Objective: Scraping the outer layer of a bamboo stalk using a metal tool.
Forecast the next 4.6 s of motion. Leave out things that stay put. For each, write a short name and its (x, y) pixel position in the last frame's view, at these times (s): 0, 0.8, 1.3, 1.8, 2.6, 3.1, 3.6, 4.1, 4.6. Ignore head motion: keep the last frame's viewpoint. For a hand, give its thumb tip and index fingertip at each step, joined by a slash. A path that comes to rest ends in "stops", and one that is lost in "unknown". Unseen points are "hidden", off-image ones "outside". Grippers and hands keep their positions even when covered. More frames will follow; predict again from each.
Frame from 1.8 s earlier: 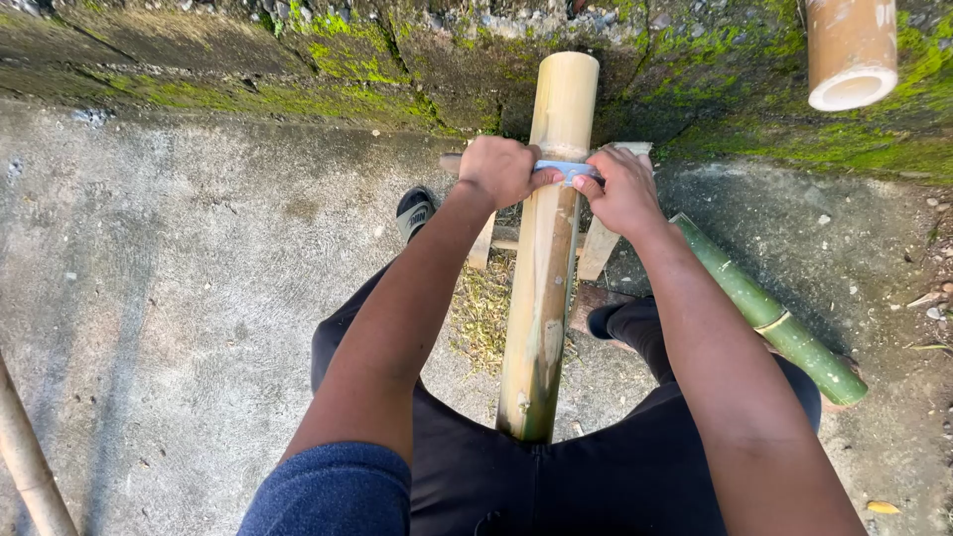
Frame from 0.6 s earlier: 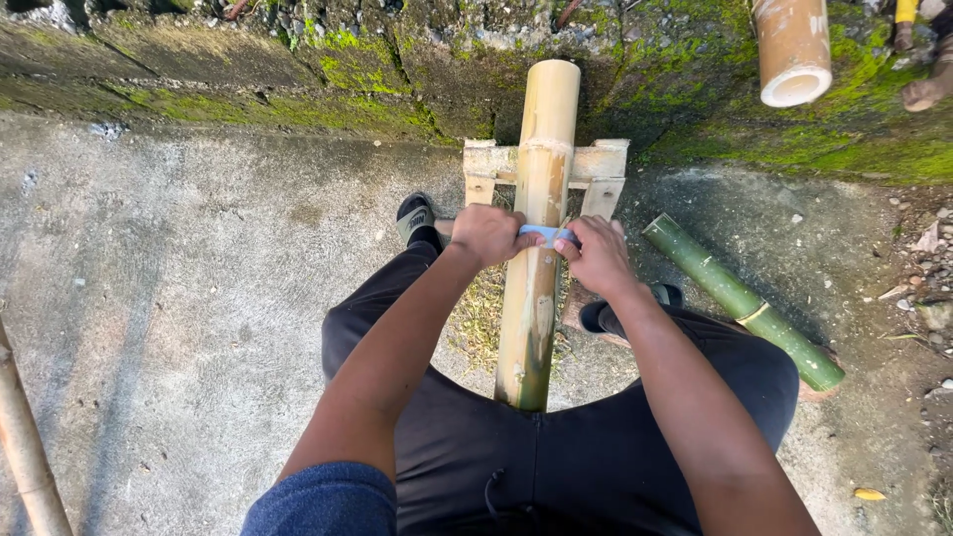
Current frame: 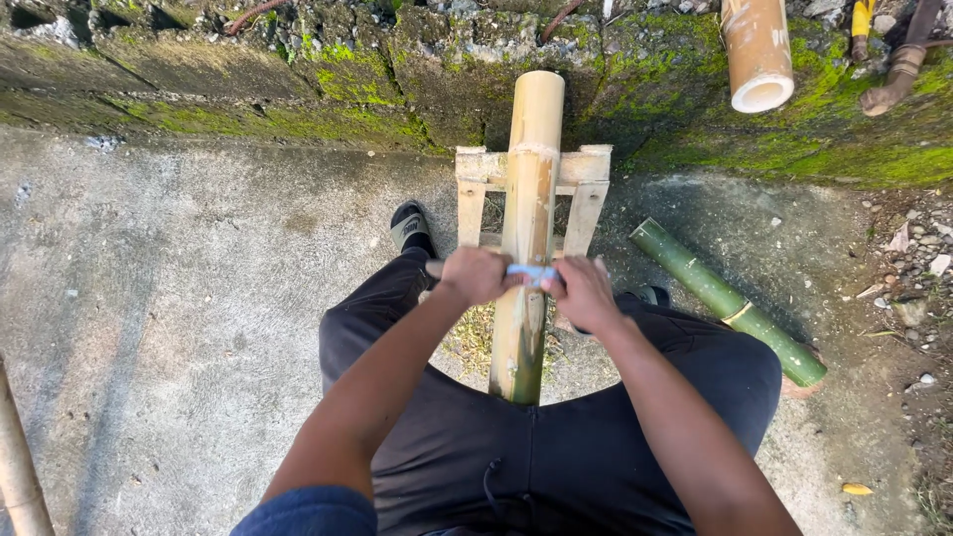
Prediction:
knife with wooden handle: (518, 272) (521, 253) (519, 240) (519, 254) (518, 257) (517, 233) (516, 255) (514, 266) (510, 287)
left hand: (529, 281)/(501, 275) (531, 261)/(498, 259) (531, 245)/(500, 242) (530, 255)/(505, 246) (527, 261)/(498, 257) (528, 238)/(500, 235) (525, 258)/(500, 252) (523, 272)/(497, 266) (520, 295)/(495, 289)
right hand: (543, 283)/(553, 280) (544, 264)/(555, 258) (543, 250)/(553, 242) (545, 260)/(555, 252) (542, 270)/(553, 268) (542, 240)/(552, 234) (544, 260)/(551, 258) (539, 276)/(551, 273) (535, 295)/(545, 285)

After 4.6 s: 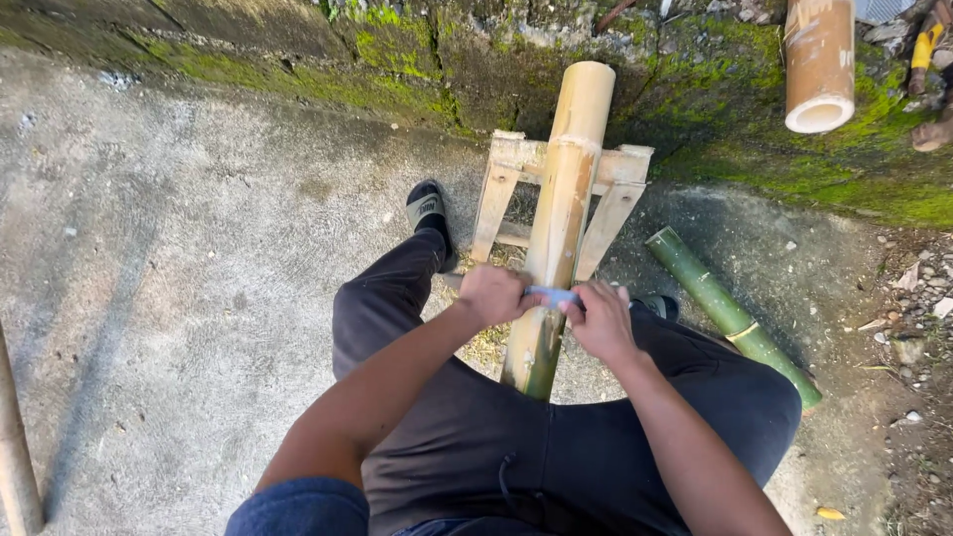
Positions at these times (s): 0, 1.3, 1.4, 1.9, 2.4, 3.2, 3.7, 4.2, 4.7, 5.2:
knife with wooden handle: (536, 293) (527, 330) (536, 303) (535, 289) (536, 272) (534, 285) (531, 305) (520, 339) stops
left hand: (547, 303)/(519, 292) (537, 333)/(512, 324) (543, 311)/(519, 301) (542, 302)/(518, 291) (545, 286)/(516, 277) (542, 298)/(513, 286) (540, 312)/(512, 298) (528, 351)/(501, 339) (523, 349)/(498, 339) (523, 345)/(499, 333)
right hand: (561, 305)/(572, 295) (557, 341)/(567, 333) (562, 311)/(570, 308) (565, 301)/(568, 300) (559, 285)/(572, 280) (557, 296)/(568, 293) (558, 316)/(563, 313) (546, 347)/(556, 340) stops

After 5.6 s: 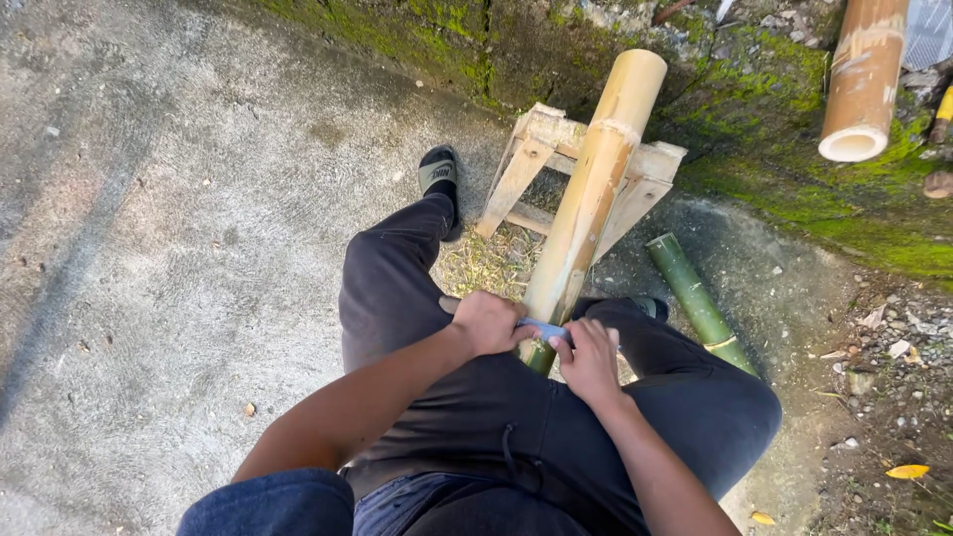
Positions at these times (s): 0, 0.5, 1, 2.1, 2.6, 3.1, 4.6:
knife with wooden handle: (533, 326) (535, 315) (540, 300) (534, 305) (609, 241) (667, 190) (627, 105)
left hand: (538, 333)/(513, 319) (541, 326)/(516, 314) (547, 313)/(518, 303) (536, 327)/(509, 317) (586, 299)/(581, 251) (547, 222)/(541, 194) (640, 123)/(602, 100)
right hand: (555, 335)/(566, 331) (557, 330)/(568, 327) (564, 320)/(574, 319) (556, 327)/(568, 325) (628, 272)/(633, 270) (674, 228)/(667, 241) (642, 121)/(654, 120)

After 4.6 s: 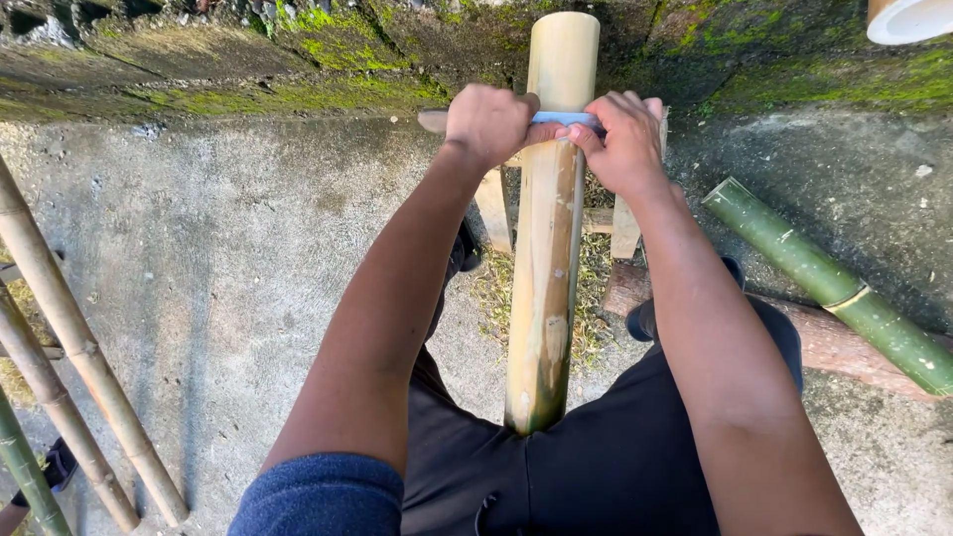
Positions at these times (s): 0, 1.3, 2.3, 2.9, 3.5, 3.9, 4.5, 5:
knife with wooden handle: (545, 118) (544, 119) (541, 129) (540, 137) (541, 152) (542, 167) (540, 212) (536, 254)
left hand: (565, 136)/(517, 119) (565, 137)/(516, 121) (561, 147)/(513, 133) (562, 155)/(516, 144) (560, 171)/(518, 155) (559, 184)/(517, 168) (558, 230)/(516, 215) (550, 274)/(511, 256)
right hand: (571, 130)/(587, 122) (570, 128)/(585, 122) (567, 138)/(581, 133) (569, 146)/(583, 141) (567, 162)/(581, 158) (568, 178)/(581, 171) (563, 221)/(579, 217) (557, 264)/(572, 258)

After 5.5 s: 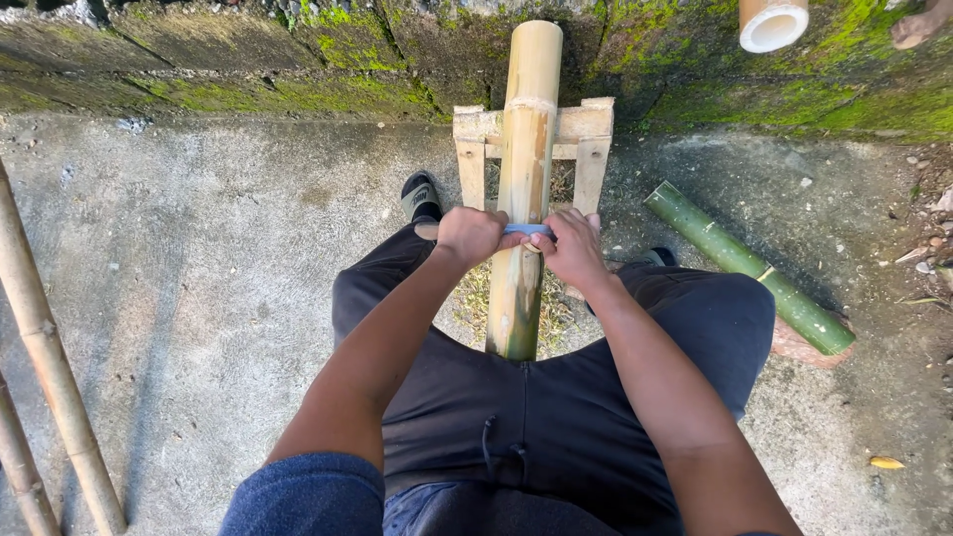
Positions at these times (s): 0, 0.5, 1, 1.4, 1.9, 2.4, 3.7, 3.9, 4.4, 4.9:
knife with wooden handle: (514, 229) (510, 261) (510, 273) (506, 300) (507, 322) (503, 258) (514, 196) (515, 212) (515, 198) (506, 257)
left hand: (527, 242)/(492, 232) (524, 276)/(491, 265) (524, 286)/(491, 273) (520, 315)/(488, 303) (517, 336)/(487, 323) (513, 264)/(490, 261) (527, 208)/(495, 200) (527, 224)/(495, 213) (531, 207)/(499, 201) (518, 266)/(486, 258)
right hand: (532, 236)/(545, 232) (529, 270)/(543, 265) (529, 279)/(543, 274) (528, 308)/(541, 303) (528, 332)/(541, 324) (526, 268)/(536, 256) (535, 208)/(547, 201) (536, 223)/(548, 214) (536, 206)/(550, 199) (529, 266)/(541, 261)

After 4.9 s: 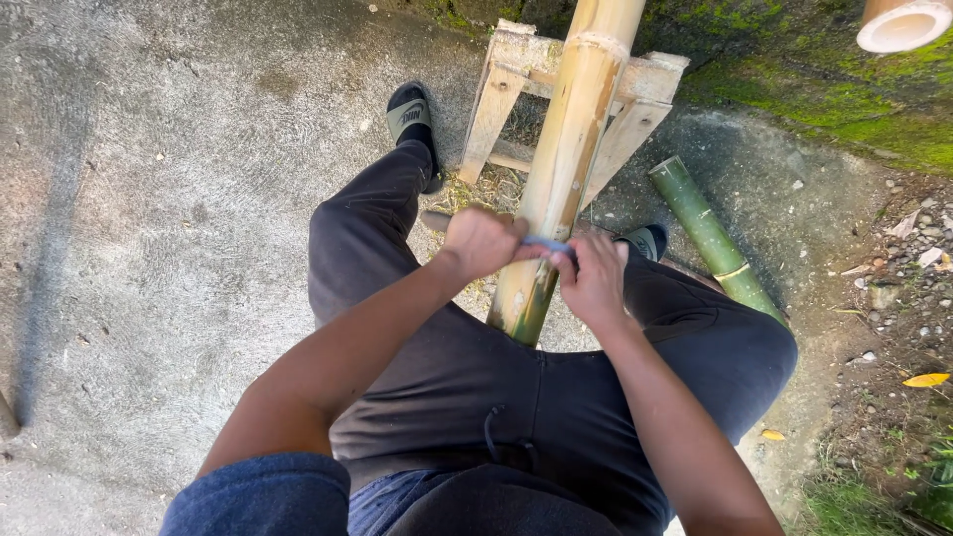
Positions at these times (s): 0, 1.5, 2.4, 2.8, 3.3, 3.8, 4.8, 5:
knife with wooden handle: (530, 241) (533, 227) (517, 272) (520, 262) (517, 277) (509, 284) (554, 178) (600, 69)
left hand: (545, 256)/(506, 238) (549, 241)/(511, 225) (531, 284)/(495, 268) (535, 274)/(494, 258) (529, 290)/(492, 275) (521, 297)/(489, 281) (574, 186)/(537, 175) (621, 79)/(576, 72)
right hand: (553, 256)/(567, 252) (553, 239)/(569, 236) (541, 282)/(555, 279) (541, 272)/(556, 271) (539, 287)/(553, 285) (533, 296)/(546, 293) (579, 194)/(593, 188) (619, 87)/(634, 76)

